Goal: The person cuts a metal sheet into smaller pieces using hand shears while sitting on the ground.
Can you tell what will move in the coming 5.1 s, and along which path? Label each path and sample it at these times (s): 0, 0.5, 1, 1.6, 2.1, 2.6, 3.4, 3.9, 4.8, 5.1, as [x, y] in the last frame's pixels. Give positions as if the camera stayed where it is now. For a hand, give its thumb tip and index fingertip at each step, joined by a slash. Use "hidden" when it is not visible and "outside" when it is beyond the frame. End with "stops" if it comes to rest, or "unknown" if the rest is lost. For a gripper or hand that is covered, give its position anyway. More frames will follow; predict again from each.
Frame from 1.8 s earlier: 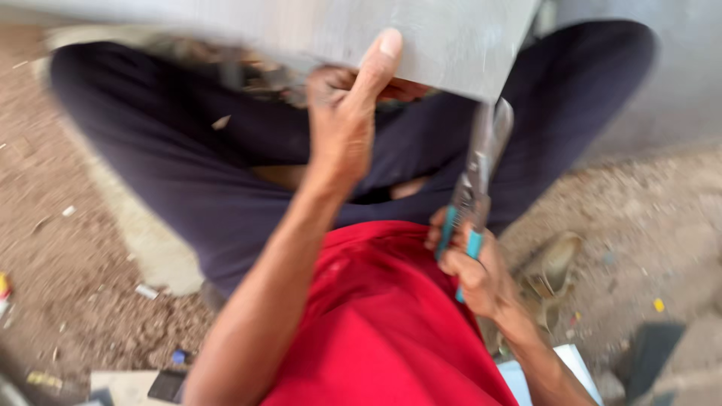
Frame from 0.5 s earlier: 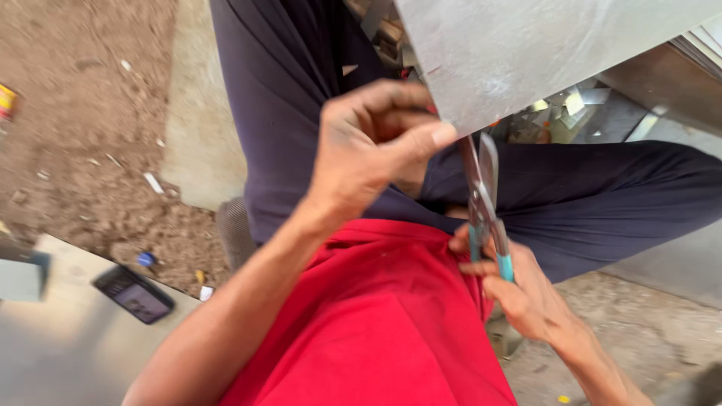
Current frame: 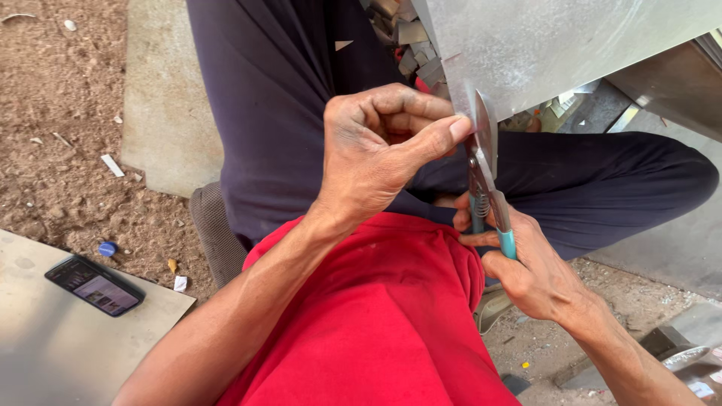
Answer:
teal-handled metal shears: [485, 178] [482, 167] [476, 160] [525, 214] [529, 196] [512, 210] [520, 190] [498, 239] [534, 183] [521, 185]
rectangular metal sheet: [547, 43] [545, 43] [553, 35] outside [568, 10] [591, 5] [541, 20] [536, 37] [560, 48] outside
small metal offcut strip: hidden [455, 102] [426, 89] hidden hidden hidden hidden hidden hidden hidden
left hand: [456, 124]/[453, 113] [452, 134]/[446, 131] [424, 112]/[417, 93] [597, 120]/[578, 114] [597, 145]/[585, 135] [624, 122]/[613, 118] [596, 138]/[585, 121] [535, 124]/[541, 88] [518, 142]/[469, 95] outside/[447, 12]
right hand: [493, 260]/[462, 204] [497, 250]/[476, 219] [492, 240]/[485, 229] [473, 268]/[464, 211] [474, 246]/[465, 218] [476, 267]/[457, 224] [482, 252]/[464, 224] [483, 295]/[468, 276] [552, 248]/[542, 230] [528, 252]/[530, 248]

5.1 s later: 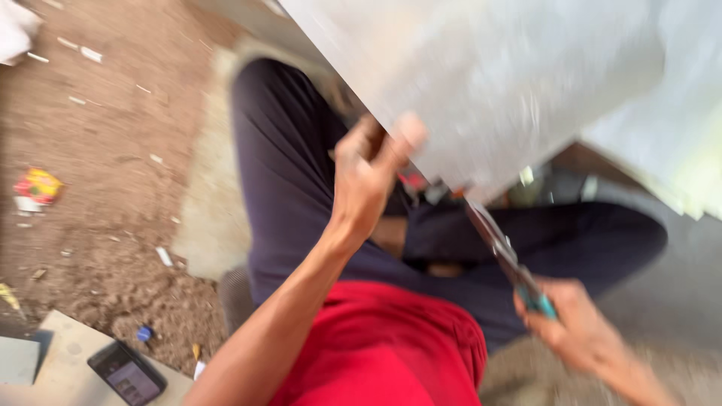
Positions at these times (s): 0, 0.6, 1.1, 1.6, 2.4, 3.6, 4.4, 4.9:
teal-handled metal shears: [504, 254] [428, 258] [396, 192] [260, 197] [446, 212] [438, 181] [509, 291] [455, 240]
rectangular metal sheet: [474, 79] outside outside outside [74, 155] stops
rectangular metal sheet: hidden outside outside outside outside [429, 63] [519, 116] [499, 157]
left hand: [425, 111]/[396, 138] outside [150, 107]/[171, 46] outside [342, 35]/outside [326, 147]/[299, 141] [512, 183]/[511, 187] [409, 172]/[415, 174]
right hand: [524, 317]/[526, 313] [444, 285]/[436, 280] [403, 253]/[389, 244] [296, 251]/[285, 250] [431, 270]/[423, 264] [484, 224]/[488, 226] [507, 345]/[497, 336] [459, 304]/[447, 282]

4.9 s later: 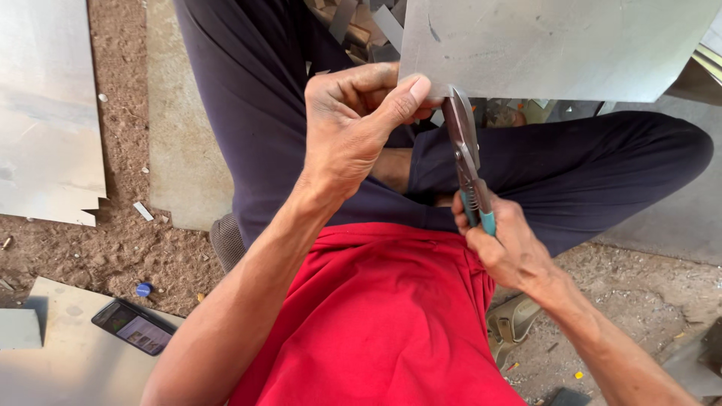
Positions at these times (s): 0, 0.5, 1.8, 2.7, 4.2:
teal-handled metal shears: [468, 164] [478, 158] [482, 216] [474, 161] [521, 197]
rectangular metal sheet: [547, 47] [546, 50] [494, 47] [506, 34] outside
left hand: [423, 81]/[429, 84] outside/[408, 10] [550, 52]/[536, 55] [433, 114]/[413, 39] [556, 130]/[549, 126]
right hand: [473, 232]/[459, 209] [498, 219]/[490, 212] [470, 273]/[460, 262] [490, 228]/[475, 214] [486, 232]/[485, 231]

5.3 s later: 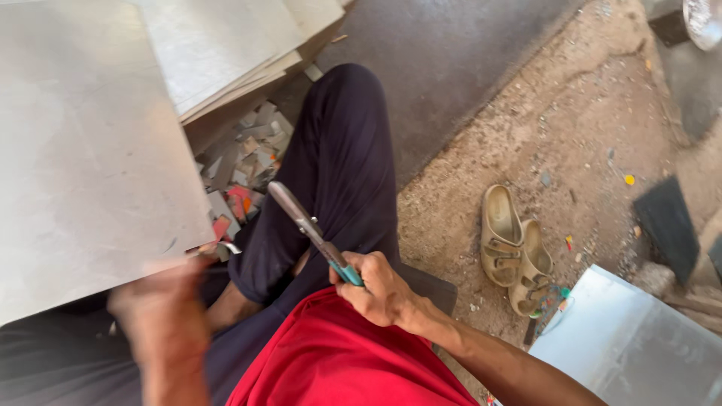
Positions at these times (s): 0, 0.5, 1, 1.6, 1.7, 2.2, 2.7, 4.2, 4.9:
teal-handled metal shears: [314, 231] [311, 232] [278, 242] [241, 273] [243, 272] [250, 264] [281, 243] [271, 224] [238, 217]
rectangular metal sheet: [90, 152] [113, 117] [77, 136] [85, 193] [92, 191] [99, 188] [63, 273] [64, 283] outside
left hand: [178, 247]/[160, 218] [1, 329]/[49, 278] [79, 284]/[109, 262] [101, 309]/[104, 278] [107, 309]/[110, 278] [31, 268]/[86, 311] [151, 248]/[178, 233] [133, 250]/[155, 243] [50, 318]/[9, 305]
right hand: [346, 284]/[343, 285] [346, 280]/[345, 280] [317, 291]/[301, 284] [285, 330]/[271, 318] [285, 331]/[272, 319] [288, 311]/[292, 310] [308, 311]/[280, 283] [286, 274]/[280, 266] [303, 246]/[268, 238]

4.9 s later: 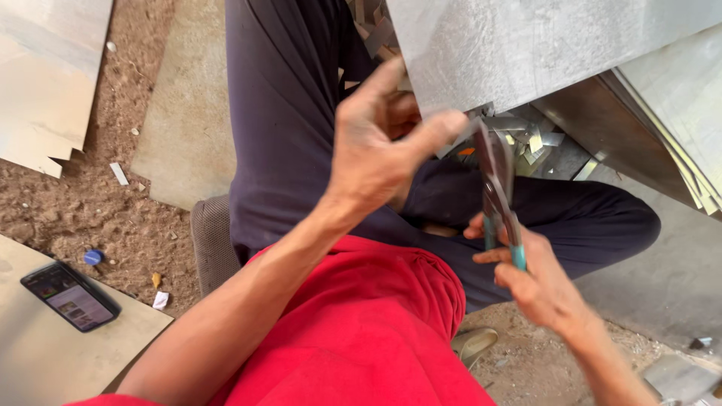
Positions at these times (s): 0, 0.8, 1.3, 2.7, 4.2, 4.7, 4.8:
teal-handled metal shears: [496, 194] [496, 164] [474, 191] [501, 247] [499, 249] [463, 242] [448, 221]
rectangular metal sheet: [530, 47] [516, 63] [527, 91] [493, 34] [523, 129] [587, 139] [598, 148]
left hand: [459, 115]/[441, 56] [432, 116]/[420, 54] [462, 134]/[452, 78] [446, 107]/[451, 72] [552, 197]/[545, 190] [465, 111]/[465, 90] [456, 118]/[459, 101]
right hand: [503, 270]/[479, 223] [513, 227]/[498, 219] [454, 264]/[444, 223] [455, 279]/[450, 261] [458, 291]/[450, 271] [446, 302]/[434, 271] [439, 288]/[426, 255]

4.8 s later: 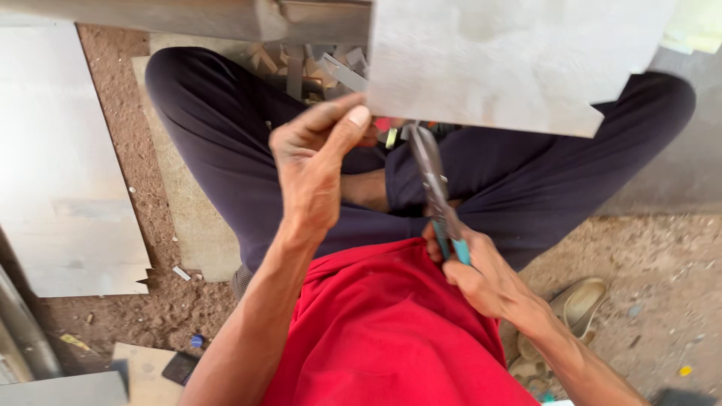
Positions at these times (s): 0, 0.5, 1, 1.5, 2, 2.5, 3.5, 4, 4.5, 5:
teal-handled metal shears: [437, 197] [413, 167] [472, 203] [245, 221] [301, 182] [428, 156] [399, 178] [404, 173] [453, 180] [453, 162]
rectangular metal sheet: [508, 62] [534, 31] outside [76, 135] [105, 208] stops
rectangular metal sheet: outside outside outside outside outside outside [507, 0] [484, 8] [316, 81] [315, 93]
left hand: [357, 113]/[357, 94] [366, 114]/[344, 95] [320, 10]/[332, 43] [5, 289]/outside outside [237, 90]/[243, 81] [309, 127]/[318, 107] [289, 32]/[304, 95] [413, 99]/[426, 97] [416, 108]/[426, 104]
right hand: [453, 267]/[432, 239] [426, 233]/[418, 225] [464, 243]/[449, 234] [280, 255]/[275, 257] [339, 234]/[338, 232] [450, 212]/[434, 199] [398, 250]/[387, 228] [409, 235]/[407, 232] [439, 256]/[420, 208] [440, 238]/[425, 211]

